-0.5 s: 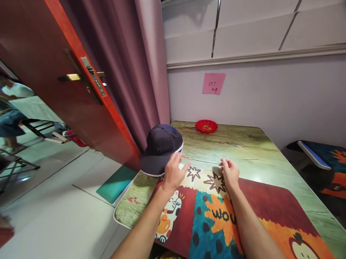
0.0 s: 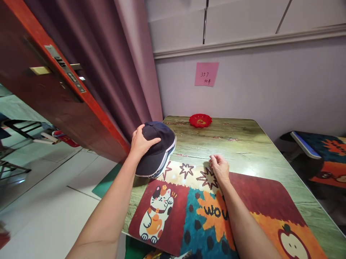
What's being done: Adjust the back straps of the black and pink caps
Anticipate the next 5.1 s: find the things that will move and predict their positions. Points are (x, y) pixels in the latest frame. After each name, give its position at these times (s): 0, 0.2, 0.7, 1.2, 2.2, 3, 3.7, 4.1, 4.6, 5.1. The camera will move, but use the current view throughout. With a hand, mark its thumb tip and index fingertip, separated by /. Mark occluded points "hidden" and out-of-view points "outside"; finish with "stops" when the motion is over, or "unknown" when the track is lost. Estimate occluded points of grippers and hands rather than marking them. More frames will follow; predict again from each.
black baseball cap: (156, 146) (156, 145) (152, 137) (202, 140) (206, 158) (208, 155) (209, 158) (206, 157) (211, 158) (213, 158)
left hand: (159, 140)/(144, 125) (157, 138)/(144, 125) (151, 130)/(134, 114) (202, 139)/(180, 120) (195, 167)/(189, 152) (193, 157)/(197, 148) (206, 162)/(204, 156) (200, 160)/(202, 155) (203, 153)/(207, 151) (211, 154)/(212, 148)
right hand: (211, 155)/(210, 160) (211, 155)/(210, 160) (210, 156)/(210, 161) (230, 145)/(216, 143) (232, 145)/(228, 146) (213, 161)/(216, 163) (226, 148)/(222, 153) (220, 155)/(219, 162) (222, 146)/(218, 152) (218, 149)/(223, 148)

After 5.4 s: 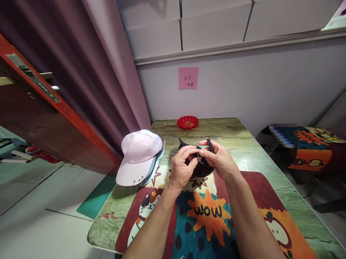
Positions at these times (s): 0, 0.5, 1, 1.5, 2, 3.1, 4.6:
left hand: (197, 157)/(200, 153) (193, 156)/(195, 151) (192, 156)/(189, 149) (193, 158)/(190, 152) (189, 158)/(194, 150) (193, 157)/(191, 152) (195, 160)/(196, 154)
right hand: (199, 150)/(200, 145) (195, 149)/(198, 146) (202, 142)/(201, 148) (193, 150)/(195, 156) (194, 150)/(196, 157) (194, 150)/(195, 154) (197, 155)/(198, 157)

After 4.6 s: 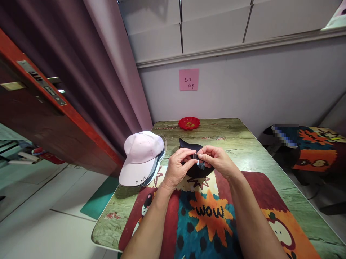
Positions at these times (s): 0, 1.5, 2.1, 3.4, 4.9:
left hand: (197, 160)/(197, 154) (188, 150)/(187, 155) (182, 149)/(181, 154) (195, 159)/(191, 156) (199, 160)/(196, 155)
right hand: (198, 154)/(199, 157) (195, 161)/(194, 149) (196, 156)/(192, 150) (199, 150)/(196, 151) (199, 151)/(203, 154)

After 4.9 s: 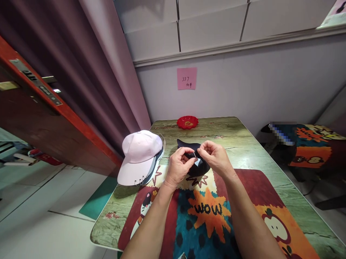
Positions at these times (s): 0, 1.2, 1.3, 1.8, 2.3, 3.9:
left hand: (197, 159)/(194, 154) (196, 162)/(195, 157) (196, 162)/(194, 156) (193, 159)/(193, 155) (188, 152)/(188, 160) (189, 155)/(189, 158)
right hand: (197, 150)/(201, 153) (193, 155)/(198, 156) (193, 154)/(198, 154) (193, 160)/(192, 153) (194, 159)/(191, 154) (198, 153)/(201, 160)

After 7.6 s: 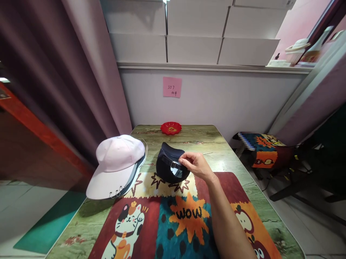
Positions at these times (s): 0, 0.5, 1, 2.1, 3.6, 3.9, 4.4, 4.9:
black baseball cap: (172, 163) (172, 163) (173, 163) (173, 165) (173, 167) (175, 165) (178, 147) (217, 147)
right hand: (180, 160)/(181, 164) (180, 159)/(182, 163) (184, 158)/(185, 162) (177, 163)/(181, 170) (185, 150)/(182, 151) (189, 149)/(183, 153) (197, 156)/(197, 153) (228, 158)/(228, 156)

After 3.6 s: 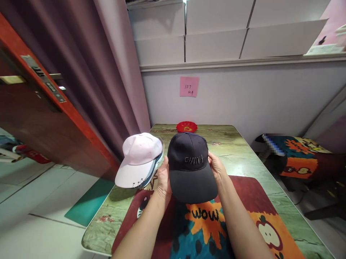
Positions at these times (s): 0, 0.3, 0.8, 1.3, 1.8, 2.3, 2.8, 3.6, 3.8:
black baseball cap: (190, 165) (191, 163) (195, 146) (237, 149) (239, 154) (237, 153) (237, 156) stops
pink baseball cap: (139, 158) (139, 158) (139, 158) (139, 158) (139, 158) (139, 158) (139, 158) (136, 154) (134, 148)
left hand: (167, 155)/(180, 150) (170, 152)/(184, 149) (180, 143)/(192, 143) (181, 193)/(184, 184) (180, 192)/(184, 182) (180, 193)/(184, 183) (170, 177)/(173, 168) (133, 141)/(129, 134) (130, 139)/(124, 130)
right hand: (203, 149)/(199, 150) (206, 149)/(200, 152) (215, 156)/(215, 153) (250, 161)/(250, 158) (253, 176)/(256, 176) (253, 174)/(259, 178) (244, 182)/(246, 181) (210, 169)/(210, 169) (203, 166)/(202, 165)

